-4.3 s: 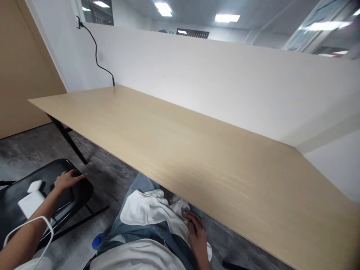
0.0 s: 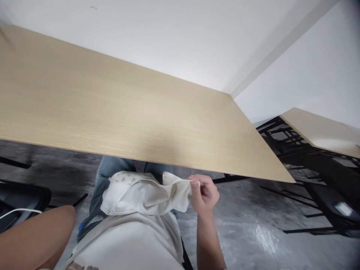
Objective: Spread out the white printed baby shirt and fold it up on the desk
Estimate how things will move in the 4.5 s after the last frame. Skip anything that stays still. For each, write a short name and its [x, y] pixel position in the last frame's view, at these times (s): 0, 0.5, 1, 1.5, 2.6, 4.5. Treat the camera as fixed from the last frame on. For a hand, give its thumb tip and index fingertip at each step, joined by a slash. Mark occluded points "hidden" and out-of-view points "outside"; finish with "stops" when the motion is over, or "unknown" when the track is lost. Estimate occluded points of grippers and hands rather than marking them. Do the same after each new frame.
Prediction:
white printed baby shirt: [147, 194] [147, 194] [137, 191] [138, 192] [135, 192] [135, 192]
right hand: [192, 181]/[190, 180] [192, 182]/[190, 181] [139, 188]/[139, 193] [139, 189]/[139, 191] stops

